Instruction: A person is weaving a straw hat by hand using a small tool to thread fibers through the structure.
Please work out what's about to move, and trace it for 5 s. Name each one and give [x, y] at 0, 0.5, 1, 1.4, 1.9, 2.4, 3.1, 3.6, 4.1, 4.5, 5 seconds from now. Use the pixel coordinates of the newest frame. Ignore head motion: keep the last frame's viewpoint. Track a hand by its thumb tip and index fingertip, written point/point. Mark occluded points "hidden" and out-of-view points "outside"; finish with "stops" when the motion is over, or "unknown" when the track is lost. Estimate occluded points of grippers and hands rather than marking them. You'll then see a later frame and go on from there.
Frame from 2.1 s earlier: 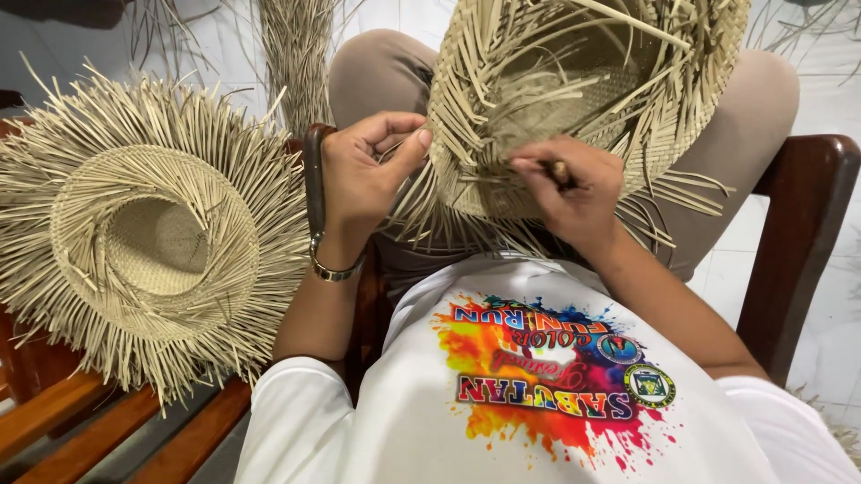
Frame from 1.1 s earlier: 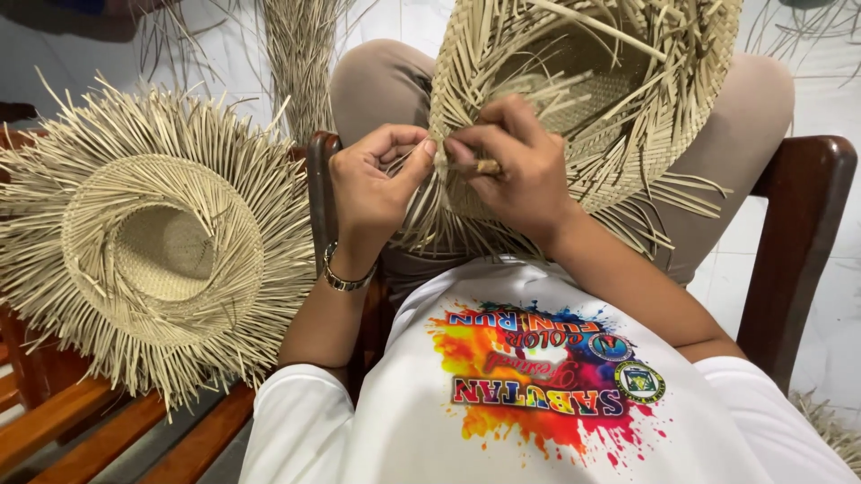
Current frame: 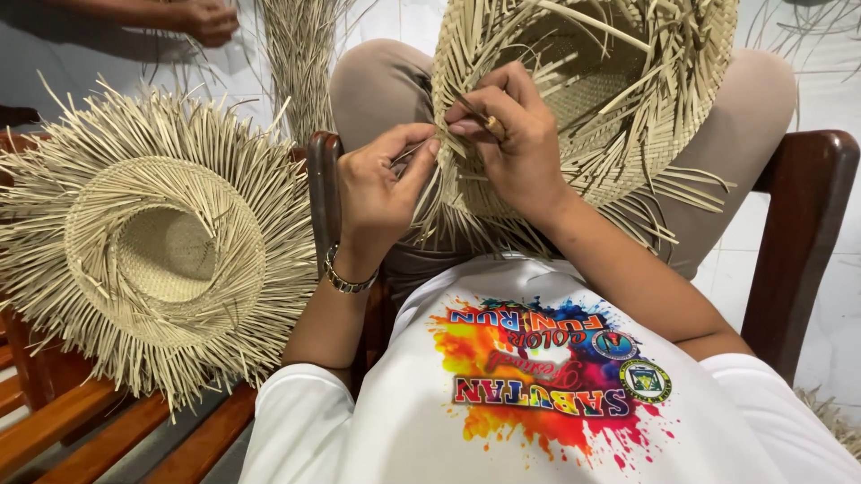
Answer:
small wooden-handled metal weaving tool: [487, 121] [456, 138] [452, 123] [466, 156] [465, 162] [518, 112] [515, 136] [462, 117] [441, 118] [458, 115] [463, 154]
left hand: [435, 144]/[434, 133] [432, 149]/[440, 139] [446, 151]/[438, 142] [433, 147]/[428, 136] [439, 146]/[431, 137] [438, 145]/[432, 134] [432, 149]/[423, 104] [437, 154]/[428, 110] [433, 155]/[421, 116] [433, 148]/[422, 123] [430, 147]/[428, 134]
right hand: [450, 116]/[452, 111] [481, 131]/[461, 117] [480, 118]/[461, 111] [469, 130]/[447, 114] [449, 136]/[453, 121] [462, 104]/[462, 110] [460, 111]/[463, 114] [443, 115]/[447, 116] [470, 122]/[449, 113] [456, 110]/[454, 110] [486, 182]/[464, 160]

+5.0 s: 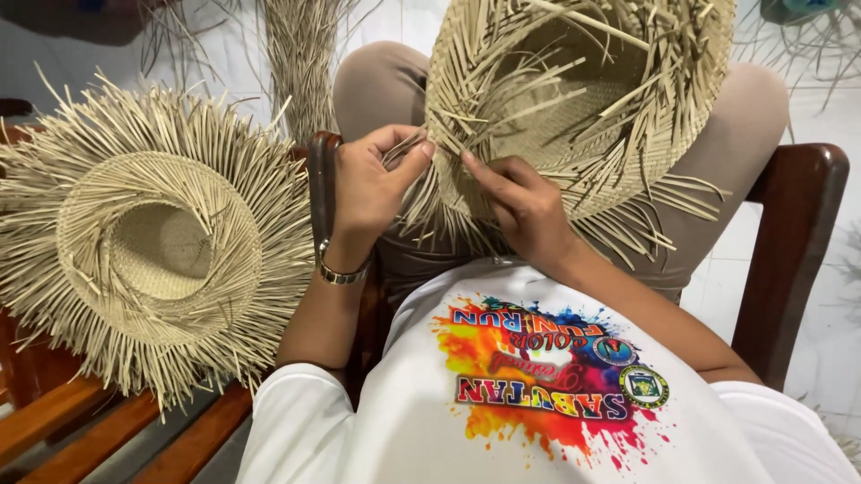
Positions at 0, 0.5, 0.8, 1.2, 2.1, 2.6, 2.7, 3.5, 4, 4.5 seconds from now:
small wooden-handled metal weaving tool: [464, 156] [458, 153] [457, 153] [450, 153] [452, 153] [451, 150] [451, 151] [442, 156] stops
left hand: [432, 148]/[430, 135] [424, 148]/[426, 138] [423, 148]/[425, 138] [424, 149]/[426, 138] [417, 137]/[424, 135] [415, 141]/[426, 138] [392, 121]/[415, 118] [408, 144]/[407, 147] [422, 137]/[418, 145] [417, 134]/[414, 144]
right hand: [487, 184]/[465, 162] [483, 177]/[460, 156] [476, 179]/[460, 160] [469, 177]/[455, 157] [480, 172]/[461, 155] [474, 171]/[455, 153] [471, 173]/[455, 155] [460, 177]/[446, 163] stops

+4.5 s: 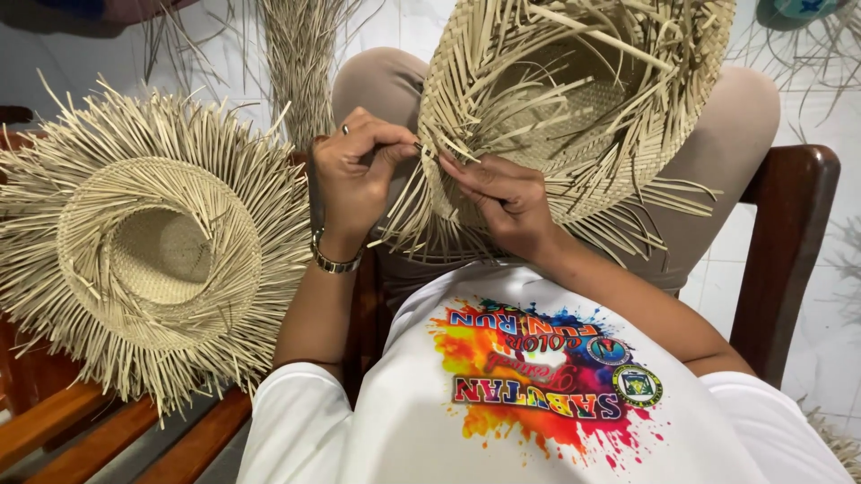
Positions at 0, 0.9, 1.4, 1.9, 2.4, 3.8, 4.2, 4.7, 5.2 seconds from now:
small wooden-handled metal weaving tool: [439, 155] [438, 154] [454, 159] [455, 165] [447, 161] [441, 167] [453, 155] [437, 162] [440, 166]
left hand: [418, 138]/[416, 147] [421, 140]/[415, 144] [421, 149]/[415, 139] [429, 156]/[413, 131] [419, 142]/[413, 138] [409, 137]/[404, 141] [412, 141]/[407, 140] [409, 142]/[401, 143] [419, 144]/[408, 139]
right hand: [458, 182]/[441, 167] [458, 179]/[441, 164] [459, 174]/[452, 149] [461, 176]/[455, 162] [453, 177]/[449, 166] [452, 173]/[440, 166] [458, 169]/[453, 162] [445, 180]/[440, 163] [450, 175]/[440, 161]

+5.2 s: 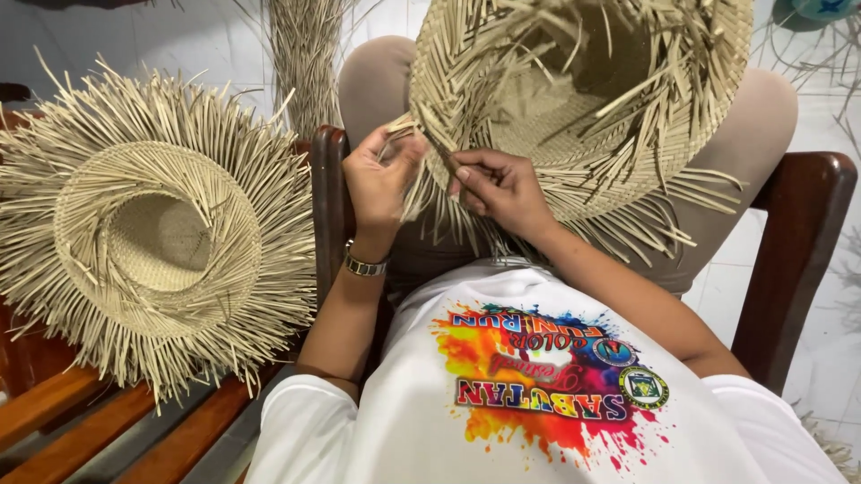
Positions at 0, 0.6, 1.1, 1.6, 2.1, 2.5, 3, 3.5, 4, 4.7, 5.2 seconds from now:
partly woven straw hat with tucked brim: [579, 91] [578, 89] [571, 79] [559, 76] stops
small wooden-handled metal weaving tool: [449, 161] [466, 152] [465, 154] [485, 200] [459, 152] [478, 156] [480, 123] [475, 134] [476, 149] [442, 171] [480, 160]
left hand: [430, 138]/[418, 132] [434, 132]/[430, 138] [421, 129]/[416, 124] [418, 131]/[406, 119] [422, 134]/[418, 127] [421, 135]/[420, 127] [426, 135]/[422, 128] [424, 136]/[423, 129] [427, 137]/[423, 130] [429, 136]/[429, 131] [427, 137]/[419, 120]
right hand: [460, 170]/[449, 156] [478, 168]/[466, 151] [476, 175]/[465, 154] [442, 191]/[444, 192] [436, 147]/[430, 139] [451, 140]/[447, 131] [435, 136]/[442, 133] [434, 142]/[443, 134] [437, 139]/[440, 136] [449, 143]/[450, 143] [464, 149]/[458, 141]

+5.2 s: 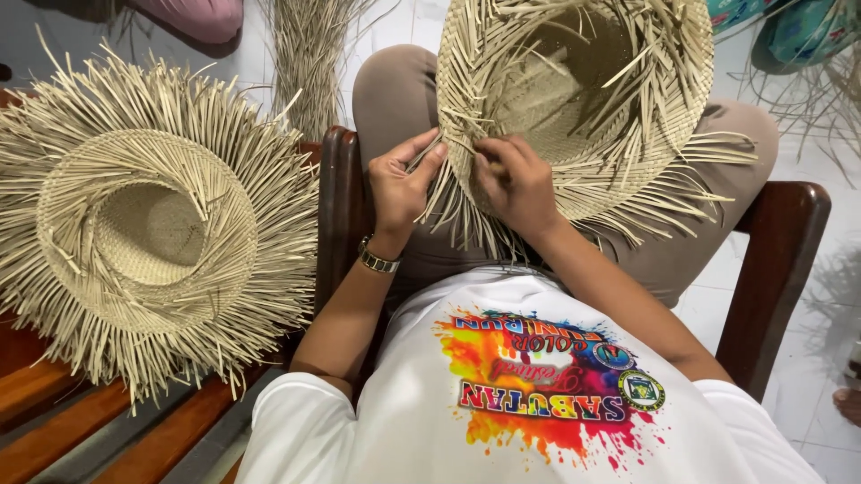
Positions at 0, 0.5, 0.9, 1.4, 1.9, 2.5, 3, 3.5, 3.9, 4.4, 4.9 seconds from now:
partly woven straw hat with tucked brim: [574, 94] [574, 95] [578, 94] [578, 94] [594, 128] [612, 160] [605, 145] stops
small wooden-handled metal weaving tool: [492, 167] [474, 156] [467, 173] [503, 176] [544, 212] [538, 230] [544, 211] [541, 212] [543, 211] [508, 181] [510, 138]
left hand: [444, 142]/[436, 125] [444, 141]/[437, 128] [451, 138]/[448, 129] [443, 135]/[444, 131] [459, 93]/[457, 84] [481, 114]/[485, 103] [460, 127]/[462, 115] [456, 114]/[454, 105] [448, 138]/[448, 129] [450, 152]/[457, 138] [447, 146]/[454, 134]
right hand: [477, 156]/[473, 148] [473, 154]/[480, 149] [467, 165]/[474, 163] [478, 160]/[484, 163] [536, 221]/[543, 228] [538, 247]/[561, 273] [533, 234]/[550, 255] [536, 227]/[565, 256] [537, 237]/[555, 259] [475, 179]/[479, 167] [476, 149]/[489, 157]

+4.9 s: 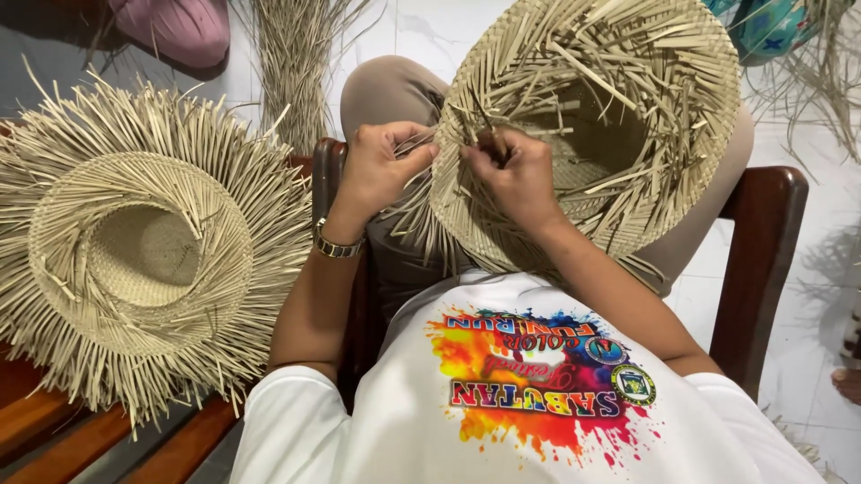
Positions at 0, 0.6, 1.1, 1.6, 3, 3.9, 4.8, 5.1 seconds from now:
partly woven straw hat with tucked brim: [584, 134] [586, 138] [584, 135] [586, 133] [583, 132] [582, 131] [582, 115] [582, 113]
small wooden-handled metal weaving tool: [495, 140] [463, 163] stops
right hand: [462, 152]/[476, 159] [474, 193]/[465, 163] stops

